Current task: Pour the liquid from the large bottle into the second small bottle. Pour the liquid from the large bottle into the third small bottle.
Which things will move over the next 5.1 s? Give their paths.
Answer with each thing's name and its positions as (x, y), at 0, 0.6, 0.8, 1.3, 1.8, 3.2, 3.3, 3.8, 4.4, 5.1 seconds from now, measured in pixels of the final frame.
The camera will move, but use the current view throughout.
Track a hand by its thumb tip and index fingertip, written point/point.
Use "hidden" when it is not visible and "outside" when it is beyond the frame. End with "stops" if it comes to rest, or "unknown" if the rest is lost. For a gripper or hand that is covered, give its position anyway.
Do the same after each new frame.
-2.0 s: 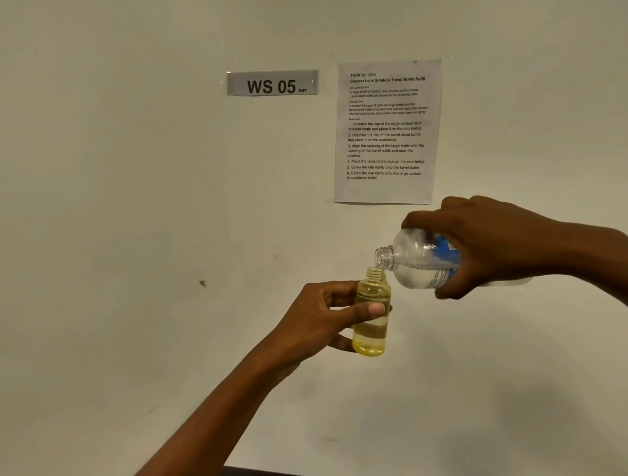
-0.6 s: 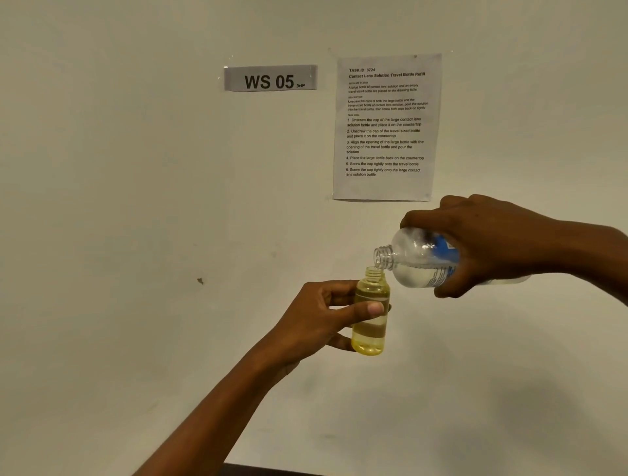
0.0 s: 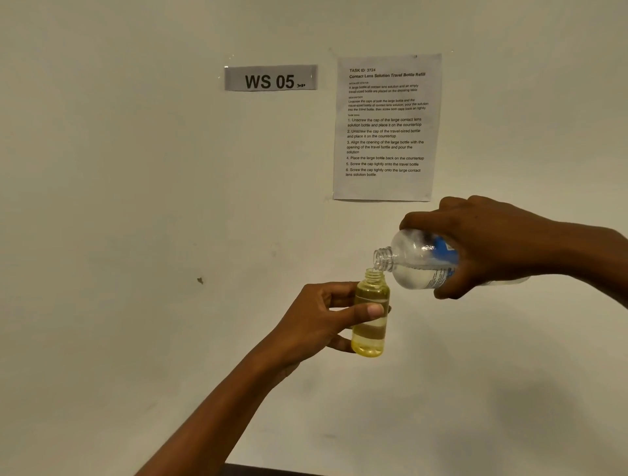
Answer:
large clear bottle with blue label: (444, 258) (444, 262) (442, 271) (432, 353) outside outside outside outside outside outside
small yellow bottle: (370, 315) (370, 316) (371, 321) (374, 388) outside outside outside outside stops
left hand: (377, 305)/(383, 289) (379, 306)/(383, 291) (379, 312)/(385, 295) (382, 374)/(385, 350) outside outside outside outside outside outside
right hand: (425, 297)/(395, 233) (422, 299)/(395, 234) (421, 305)/(396, 240) (408, 387)/(399, 316) outside outside outside outside outside outside

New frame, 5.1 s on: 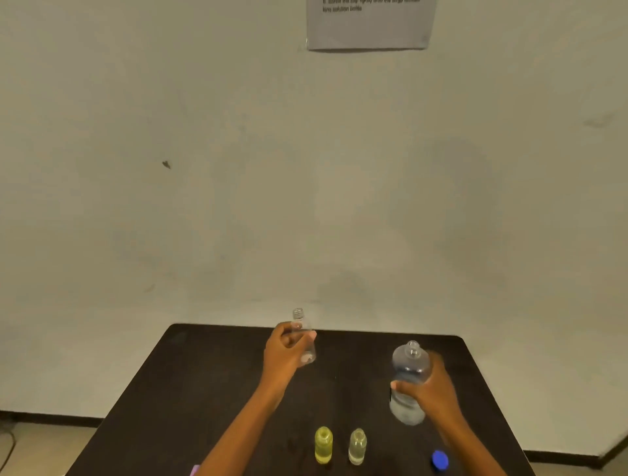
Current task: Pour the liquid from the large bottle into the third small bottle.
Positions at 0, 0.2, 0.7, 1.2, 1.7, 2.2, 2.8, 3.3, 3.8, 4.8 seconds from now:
large clear bottle with blue label: (410, 382) (417, 321) (428, 196) (443, 140) (443, 133) (443, 126) (441, 122) (438, 115) (440, 114) (442, 111)
small clear bottle: (303, 338) (317, 298) (341, 203) (359, 205) (362, 201) (362, 205) (359, 204) (356, 201) stops
left hand: (313, 335)/(303, 327) (326, 292)/(319, 284) (352, 193)/(352, 178) (369, 202)/(373, 168) (373, 199)/(378, 164) (372, 200)/(377, 168) (367, 198)/(375, 168) (363, 194)/(372, 164) (365, 193)/(373, 163) (368, 191)/(375, 160)
right hand: (391, 386)/(413, 356) (385, 327)/(418, 290) (390, 212)/(428, 150) (399, 180)/(431, 90) (397, 181)/(424, 81) (405, 174)/(425, 73) (414, 165)/(420, 67) (409, 158)/(419, 61) (414, 153)/(417, 64) (420, 144)/(420, 61)

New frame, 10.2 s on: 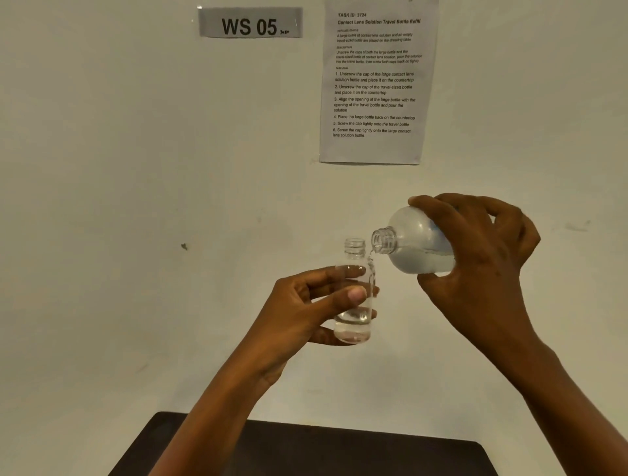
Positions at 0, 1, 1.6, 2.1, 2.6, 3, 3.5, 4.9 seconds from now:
large clear bottle with blue label: (435, 239) (425, 270) (434, 261) (434, 257) (434, 253) (434, 251) stops
small clear bottle: (353, 293) (361, 315) (370, 318) stops
left hand: (359, 298)/(366, 270) (367, 317)/(371, 289) (378, 320)/(381, 289) (375, 319)/(379, 289) stops
right hand: (421, 267)/(415, 202) (391, 298)/(412, 233) (412, 290)/(419, 221) (413, 285)/(413, 221) (418, 284)/(408, 218) (421, 280)/(408, 215) stops

